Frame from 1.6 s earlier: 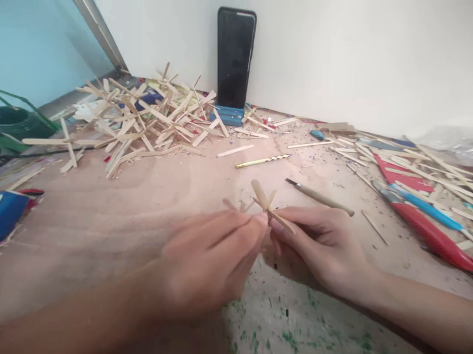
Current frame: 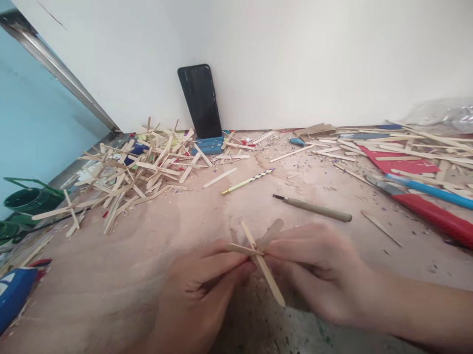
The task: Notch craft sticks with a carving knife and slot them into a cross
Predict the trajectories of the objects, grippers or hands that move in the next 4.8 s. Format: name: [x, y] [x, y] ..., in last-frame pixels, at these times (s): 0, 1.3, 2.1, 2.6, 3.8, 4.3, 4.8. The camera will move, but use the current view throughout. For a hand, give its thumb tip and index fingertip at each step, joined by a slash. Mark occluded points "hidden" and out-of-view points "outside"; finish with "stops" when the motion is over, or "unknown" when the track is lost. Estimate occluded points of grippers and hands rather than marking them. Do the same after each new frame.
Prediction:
slotted craft stick cross: [258, 253] [255, 248] [248, 239] [251, 242] [253, 248] [241, 235] [253, 243]
left hand: [252, 261]/[275, 264] [254, 256]/[272, 281] [241, 262]/[248, 256] [240, 270]/[247, 272] [236, 266]/[246, 285] [233, 238]/[240, 257] [241, 243]/[249, 262]
right hand: [266, 257]/[295, 292] [260, 252]/[285, 289] [241, 249]/[263, 290] [237, 259]/[271, 296] [255, 239]/[286, 273] [266, 222]/[259, 223] [247, 256]/[237, 249]

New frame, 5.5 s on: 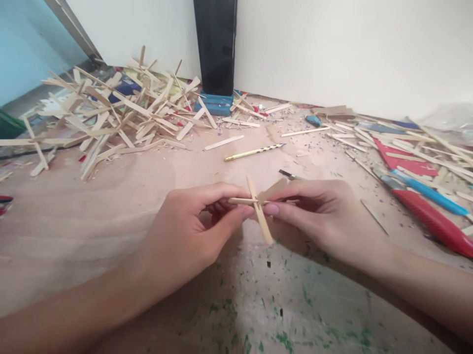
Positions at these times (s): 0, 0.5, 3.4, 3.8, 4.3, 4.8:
slotted craft stick cross: [257, 203] [258, 201] [263, 198] outside hidden hidden
right hand: [260, 207]/[256, 208] [261, 201]/[264, 214] [281, 182]/[291, 222] [284, 180]/[274, 202] [286, 190]/[260, 204] [266, 202]/[252, 200]

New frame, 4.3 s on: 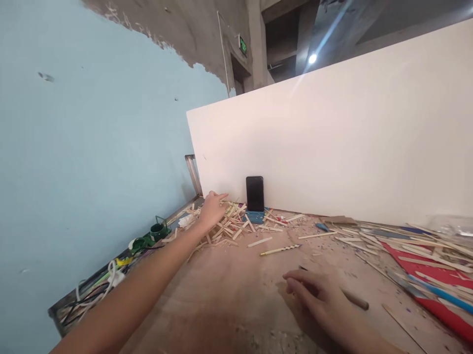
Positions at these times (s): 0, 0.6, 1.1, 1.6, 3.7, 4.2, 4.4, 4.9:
yellow pencil with blue dots: [281, 250] [281, 250] [281, 250] [281, 250] outside hidden hidden hidden
flat wooden craft stick: hidden hidden hidden hidden hidden hidden [258, 297] [244, 270]
left hand: [233, 200]/[228, 194] [261, 210]/[257, 201] [252, 260]/[253, 267] [252, 289]/[250, 305] unknown
right hand: [289, 276]/[280, 289] [285, 289]/[277, 289] [381, 260]/[377, 248] [437, 260]/[434, 249] [459, 275]/[455, 259] [461, 282]/[458, 265] [454, 276]/[450, 259] unknown

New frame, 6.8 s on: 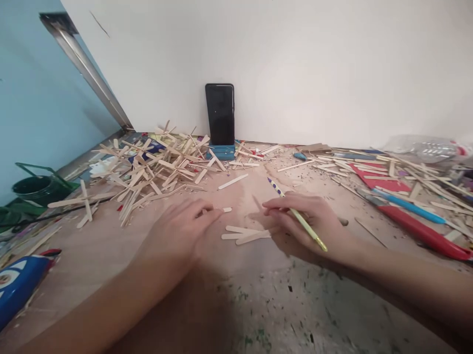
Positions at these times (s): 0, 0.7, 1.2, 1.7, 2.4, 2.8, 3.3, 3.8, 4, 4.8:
yellow pencil with blue dots: [297, 214] [297, 242] [301, 212] [283, 236] [287, 231] [283, 230] [287, 218] [285, 236] [281, 243] [299, 224]
flat wooden craft stick: [220, 210] [253, 236] [247, 235] [242, 237] [243, 231] [246, 230] [257, 217] [247, 231] [247, 232] [248, 235]
flat wooden craft stick: [245, 230] [257, 241] [251, 238] [250, 242] [251, 237] [247, 235] [241, 232] [248, 241] stops
flat wooden craft stick: [253, 237] [257, 245] [252, 241] [250, 246] [250, 242] [248, 238] [245, 236] [253, 247] stops
left hand: [207, 220]/[223, 214] [232, 246]/[249, 252] [220, 256]/[244, 241] [227, 248]/[239, 249] [227, 240]/[237, 241] [228, 239]/[236, 240] [228, 237]/[231, 239] [238, 249]/[241, 248] [238, 251]/[244, 249] [224, 237]/[226, 247]
right hand: [278, 213]/[262, 212] [272, 239]/[266, 241] [285, 209]/[268, 200] [266, 244]/[257, 236] [272, 233]/[256, 229] [266, 237]/[252, 233] [268, 220]/[262, 217] [269, 237]/[251, 235] [263, 250]/[246, 249] [282, 222]/[253, 205]

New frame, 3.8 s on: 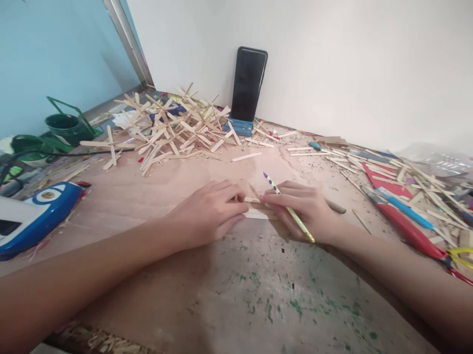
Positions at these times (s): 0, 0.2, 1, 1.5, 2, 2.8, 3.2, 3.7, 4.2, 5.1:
yellow pencil with blue dots: [289, 208] [285, 214] [308, 197] [294, 206] [296, 194] [301, 197] [296, 193] [296, 194] [293, 195] [292, 197]
left hand: [245, 213]/[246, 214] [245, 214]/[250, 215] [236, 200]/[235, 210] [245, 212]/[247, 213] [242, 212]/[244, 216] [240, 213]/[244, 215] [238, 216]/[242, 218] [234, 216]/[243, 219] [233, 213]/[241, 219] [237, 215]/[242, 221]
right hand: [274, 208]/[259, 204] [266, 217]/[253, 214] [291, 194]/[268, 176] [259, 196]/[255, 196] [261, 199]/[260, 203] [265, 195]/[257, 197] [259, 200]/[257, 202] [259, 202]/[254, 204] stops

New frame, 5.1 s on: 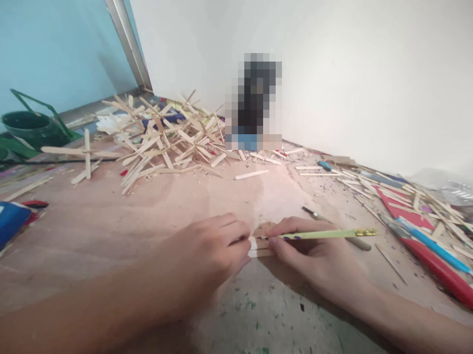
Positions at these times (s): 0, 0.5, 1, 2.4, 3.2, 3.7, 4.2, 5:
left hand: [241, 252]/[247, 259] [245, 251]/[247, 259] [247, 253]/[245, 261] [279, 83]/[271, 62] [266, 79]/[265, 60] [265, 83]/[266, 63] [252, 95]/[250, 80] [250, 141]/[251, 129]
right hand: [269, 235]/[260, 239] [271, 236]/[263, 241] [272, 235]/[264, 241] [279, 238]/[265, 240] [274, 228]/[258, 237] [275, 229]/[259, 239] [275, 229]/[261, 239] [274, 226]/[259, 235]

